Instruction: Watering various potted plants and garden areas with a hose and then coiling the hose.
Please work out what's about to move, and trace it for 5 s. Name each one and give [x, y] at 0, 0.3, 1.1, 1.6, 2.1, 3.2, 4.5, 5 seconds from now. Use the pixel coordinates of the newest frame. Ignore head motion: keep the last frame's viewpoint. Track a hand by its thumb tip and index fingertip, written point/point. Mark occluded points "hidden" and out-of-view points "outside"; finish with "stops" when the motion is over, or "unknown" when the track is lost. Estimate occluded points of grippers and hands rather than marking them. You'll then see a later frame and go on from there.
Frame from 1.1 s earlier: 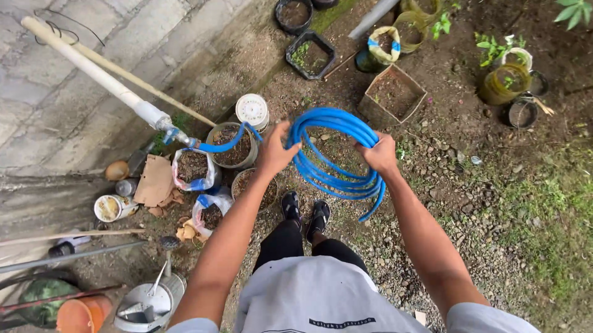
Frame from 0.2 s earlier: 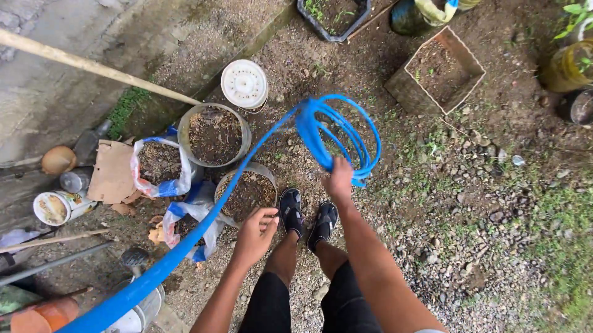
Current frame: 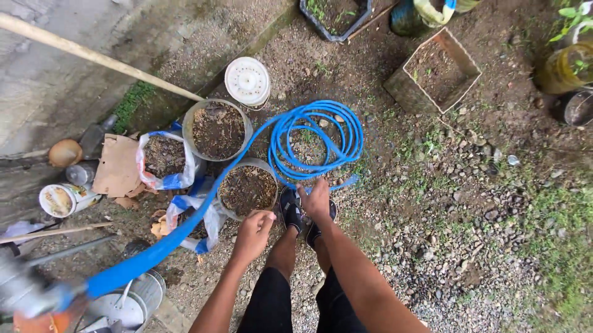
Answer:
blue garden hose: [313, 143] [313, 143] [313, 143] [313, 143] [313, 143] [319, 149] [324, 166] [322, 164]
blue tap handle: outside outside [23, 300] [13, 226] hidden hidden hidden hidden
left hand: [272, 218]/[273, 215] [254, 229]/[259, 250] [41, 306]/[23, 295] outside/[4, 214] [347, 262]/[343, 259] [332, 175]/[331, 173] [347, 206]/[338, 213] [346, 206]/[339, 212]
right hand: [298, 186]/[315, 181] [356, 194]/[347, 204] [348, 218]/[339, 215] [359, 230]/[348, 230] [384, 259]/[380, 257] [336, 179]/[344, 178] [374, 182]/[366, 188] [370, 187]/[360, 189]

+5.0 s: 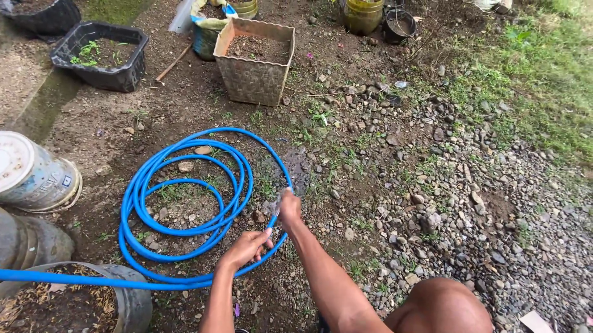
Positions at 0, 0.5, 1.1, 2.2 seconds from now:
left hand: [269, 230]/[271, 248] [256, 236]/[256, 237] outside unknown
right hand: [288, 188]/[279, 200] [269, 214]/[266, 211] outside unknown

